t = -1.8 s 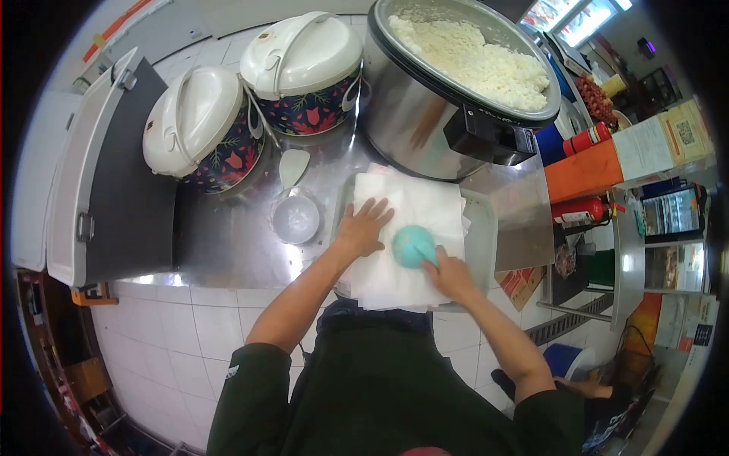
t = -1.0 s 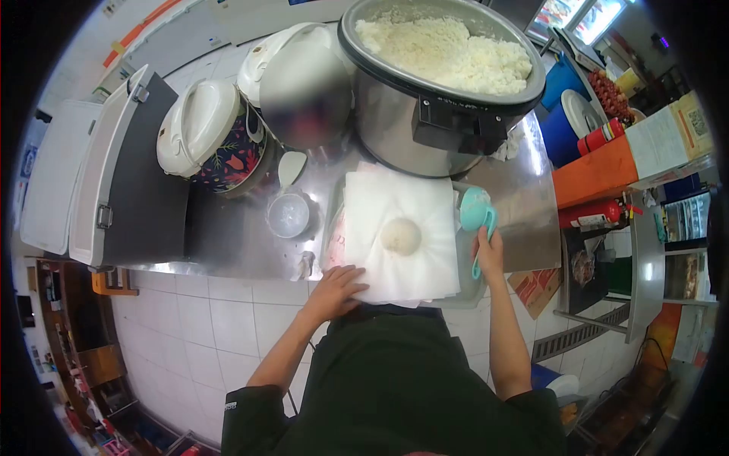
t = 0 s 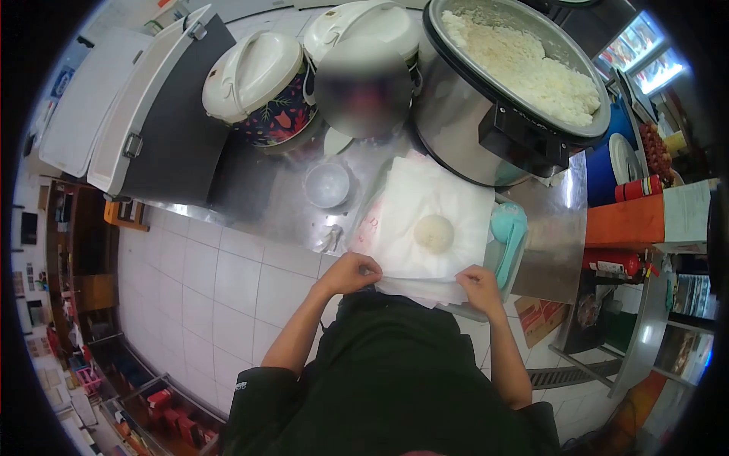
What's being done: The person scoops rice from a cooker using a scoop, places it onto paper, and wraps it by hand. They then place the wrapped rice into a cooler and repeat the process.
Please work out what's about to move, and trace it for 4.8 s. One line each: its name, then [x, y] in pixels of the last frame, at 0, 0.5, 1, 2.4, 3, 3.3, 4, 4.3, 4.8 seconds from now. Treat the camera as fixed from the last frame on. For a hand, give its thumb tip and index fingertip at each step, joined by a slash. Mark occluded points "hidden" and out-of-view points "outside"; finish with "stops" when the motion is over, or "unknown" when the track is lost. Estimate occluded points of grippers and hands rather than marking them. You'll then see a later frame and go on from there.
left hand: [378, 273]/[377, 270] [381, 275]/[380, 272] [381, 272]/[380, 270] [386, 264]/[388, 258] [390, 251]/[393, 247] [388, 228]/[391, 235] [431, 205]/[429, 189] [442, 208]/[438, 198] [442, 249]/[443, 246]
right hand: [458, 275]/[458, 274] [458, 275]/[458, 275] [457, 277]/[458, 276] [462, 284]/[462, 278] [473, 271]/[474, 270] [481, 240]/[483, 239] [411, 281]/[432, 244] stops

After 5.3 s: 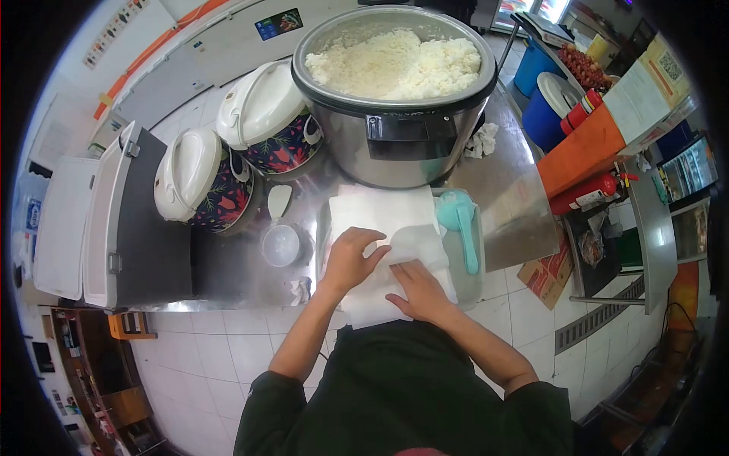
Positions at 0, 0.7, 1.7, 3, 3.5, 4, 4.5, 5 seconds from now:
teal plastic rice scoop: [460, 218] [460, 218] [460, 218] [460, 218] [460, 218] [463, 221] [463, 292] [446, 295]
molded ball of rice: [385, 259] [385, 259] [385, 259] [397, 291] [404, 294] stops
white wrapping paper sheet: [393, 249] [388, 252] [389, 262] [384, 264] [382, 250] [383, 233] [391, 247] [408, 232]
left hand: [385, 246]/[381, 235] [351, 234]/[346, 222] [361, 299]/[363, 294] [334, 251]/[336, 245] [322, 230]/[323, 223] [374, 300]/[369, 255] [377, 287]/[382, 278] [411, 266]/[414, 257]
right hand: [390, 294]/[395, 264] [423, 243]/[429, 218] [443, 261]/[439, 255] [456, 228]/[451, 224] [447, 215]/[448, 200] [471, 247]/[483, 223] [484, 302]/[474, 303] [466, 309]/[458, 307]

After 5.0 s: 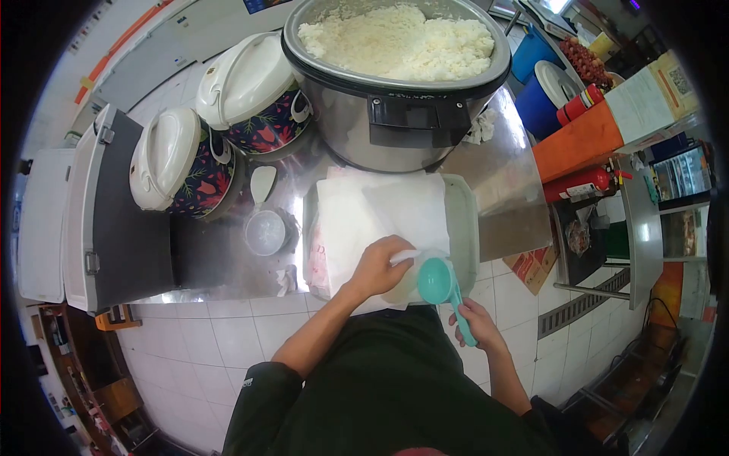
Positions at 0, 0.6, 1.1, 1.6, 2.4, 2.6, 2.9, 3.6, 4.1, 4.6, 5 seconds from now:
teal plastic rice scoop: [441, 286] [432, 300] [386, 296] [388, 296] [408, 204] [400, 216] [386, 230] [385, 242] [405, 229] [450, 208] [452, 213]
molded ball of rice: [400, 290] [400, 290] [385, 272] [383, 274] [371, 246] stops
white wrapping paper sheet: [404, 222] [311, 233] [342, 295] [290, 348] [296, 333] [293, 310] [295, 245] [282, 235] [281, 282] [339, 348] [418, 274]
left hand: [408, 258]/[410, 249] [272, 269]/[270, 263] [320, 332]/[323, 322] [259, 352]/[269, 344] [285, 320]/[286, 308] [300, 283]/[305, 274] [345, 208]/[365, 198] [346, 213]/[366, 204] [297, 271]/[273, 267] [342, 359]/[346, 355] [425, 287]/[413, 241]
right hand: [460, 302]/[452, 298] [464, 310]/[458, 287] [427, 302]/[411, 293] [428, 301]/[411, 293] [436, 217]/[430, 202] [426, 221]/[419, 210] [412, 237]/[404, 224] [410, 245]/[401, 238] [433, 240]/[419, 230] [463, 234]/[470, 217] [428, 256]/[421, 242]

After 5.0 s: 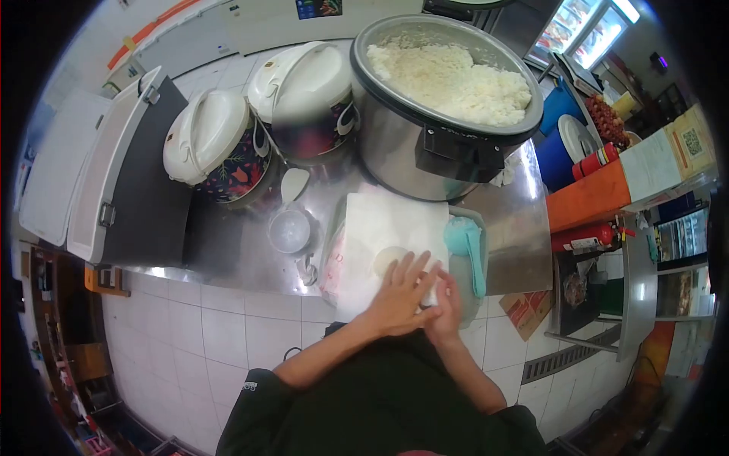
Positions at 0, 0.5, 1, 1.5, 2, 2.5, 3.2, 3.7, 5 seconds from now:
molded ball of rice: [388, 261] [388, 261] [388, 261] [388, 261] [388, 261] hidden hidden hidden [399, 283]
white wrapping paper sheet: [431, 294] [508, 242] [484, 195] stops
white wrapping paper sheet: [393, 242] [393, 242] [395, 258] [394, 258] [394, 266] [394, 266] [396, 256] [404, 263] [396, 282]
left hand: [437, 305]/[435, 262] [346, 318]/[359, 304] [348, 308]/[351, 305] [351, 304]/[351, 303] [340, 322]/[355, 313] [350, 266]/[355, 273] [391, 239]/[387, 225] [400, 259]/[397, 257] [367, 292]/[372, 285]
right hand: [443, 278]/[438, 265] [524, 225]/[519, 219] [421, 317]/[422, 301] [416, 306]/[417, 307] [432, 329]/[432, 326] [441, 260]/[443, 255] [380, 299]/[393, 266] [379, 302]/[393, 269] [425, 298]/[424, 293]

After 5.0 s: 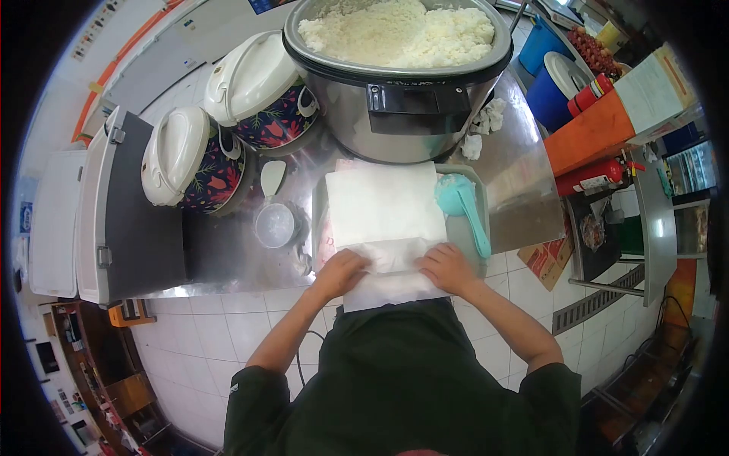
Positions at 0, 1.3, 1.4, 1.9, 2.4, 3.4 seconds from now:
molded ball of rice: [391, 258] [394, 256] [394, 256] [394, 256] [390, 263] [196, 403]
white wrapping paper sheet: [393, 255] [394, 257] [393, 258] [393, 257] [387, 264] [213, 381]
left hand: [363, 271]/[367, 264] [363, 257]/[365, 253] [364, 260]/[367, 255] [364, 260]/[368, 246] [366, 267]/[365, 261] [208, 383]/[202, 367]
right hand: [425, 267]/[423, 263] [424, 255]/[423, 250] [422, 258]/[419, 254] [423, 261]/[417, 253] [404, 251]/[399, 248] [217, 367]/[210, 371]

